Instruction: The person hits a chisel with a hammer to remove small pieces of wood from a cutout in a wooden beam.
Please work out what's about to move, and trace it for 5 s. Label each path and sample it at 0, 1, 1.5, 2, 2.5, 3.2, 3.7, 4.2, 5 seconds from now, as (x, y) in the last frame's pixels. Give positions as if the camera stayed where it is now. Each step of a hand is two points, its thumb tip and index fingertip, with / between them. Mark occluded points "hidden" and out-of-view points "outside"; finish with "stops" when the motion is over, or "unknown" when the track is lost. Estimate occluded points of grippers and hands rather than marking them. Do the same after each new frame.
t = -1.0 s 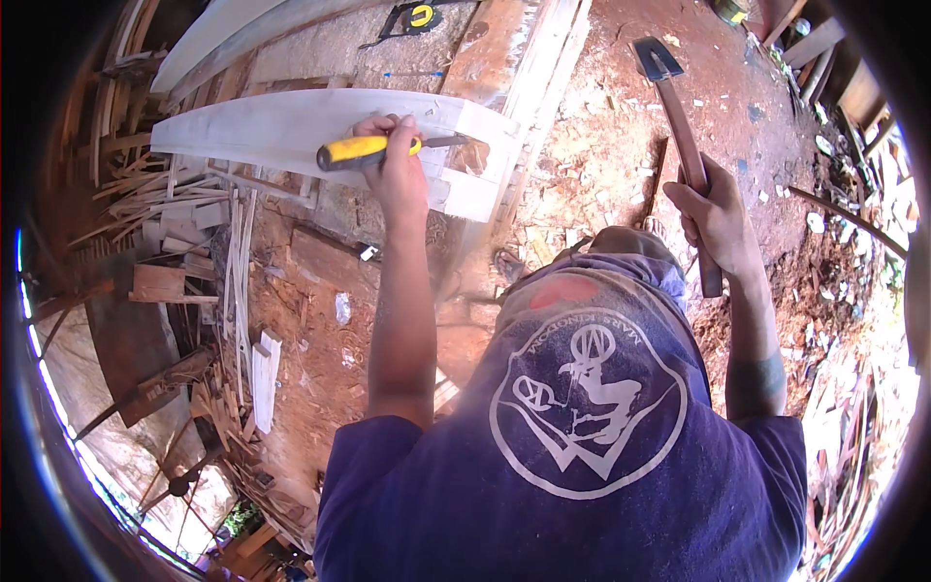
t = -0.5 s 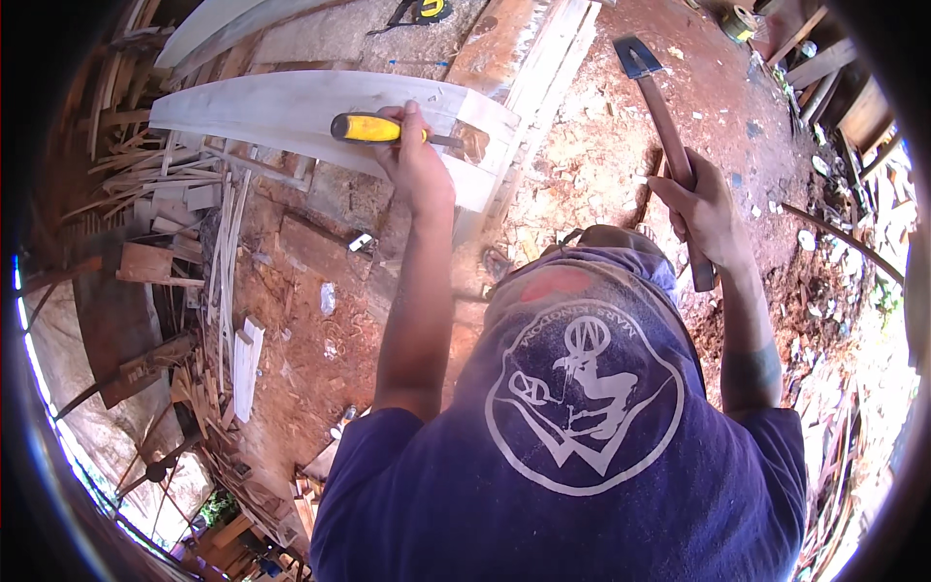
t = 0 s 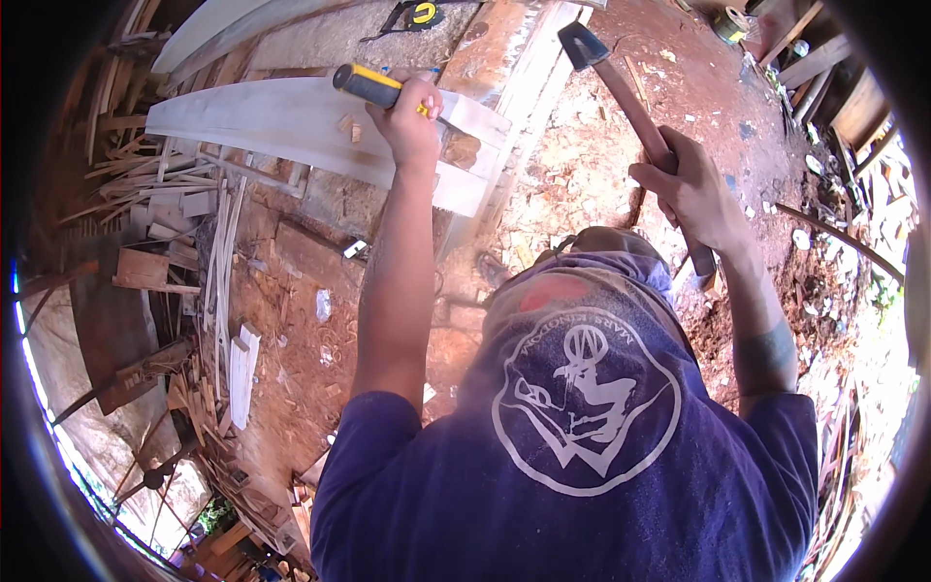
chisel with yellow and black handle: (396, 96) (389, 103) (402, 99) (387, 167) (391, 136) (403, 117) (410, 106) (402, 131) (417, 99)
claw hammer with wooden handle: (646, 131) outside outside (602, 65) (627, 68) outside (463, 69) (662, 110) (626, 135)
left hand: (424, 76)/(413, 91) (418, 82)/(413, 92) (437, 74)/(432, 94) (430, 141)/(426, 151) (426, 117)/(422, 124) (437, 99)/(428, 111) (449, 89)/(442, 103) (435, 102)/(432, 118) (448, 99)/(438, 101)
right hand: (638, 168)/(653, 169) (560, 53)/(558, 33) (490, 36)/outside (640, 125)/(635, 106) (659, 122)/(657, 111) (540, 44)/(520, 0) (540, 89)/(537, 60) (669, 160)/(674, 151) (630, 182)/(646, 183)

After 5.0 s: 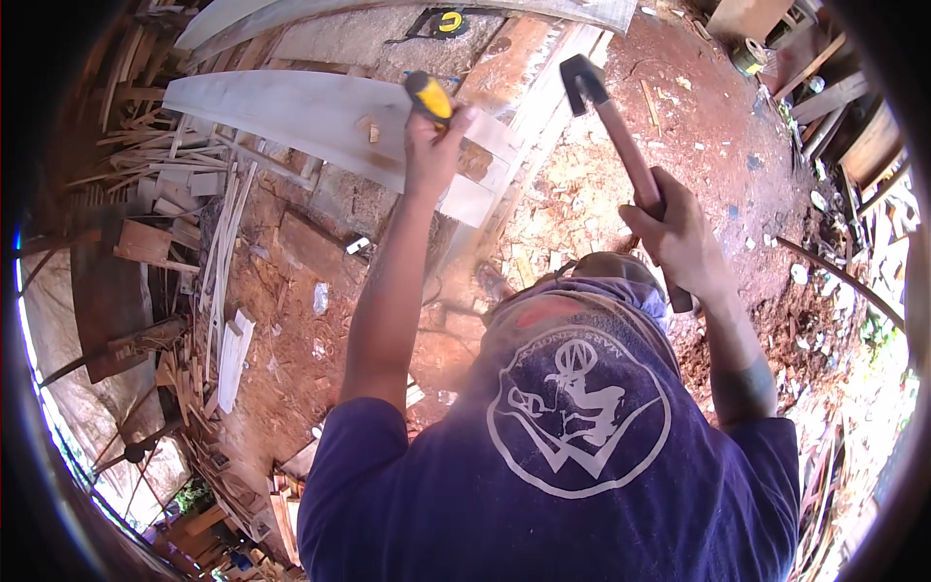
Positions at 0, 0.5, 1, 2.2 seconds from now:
claw hammer with wooden handle: (633, 163) (724, 5) (662, 1) (711, 60)
left hand: (468, 111)/(458, 112) (481, 104)/(464, 97) (486, 106)/(470, 104) (472, 123)/(462, 134)
right hand: (632, 208)/(647, 210) (634, 59)/(644, 38) (623, 91)/(625, 66) (697, 82)/(702, 63)

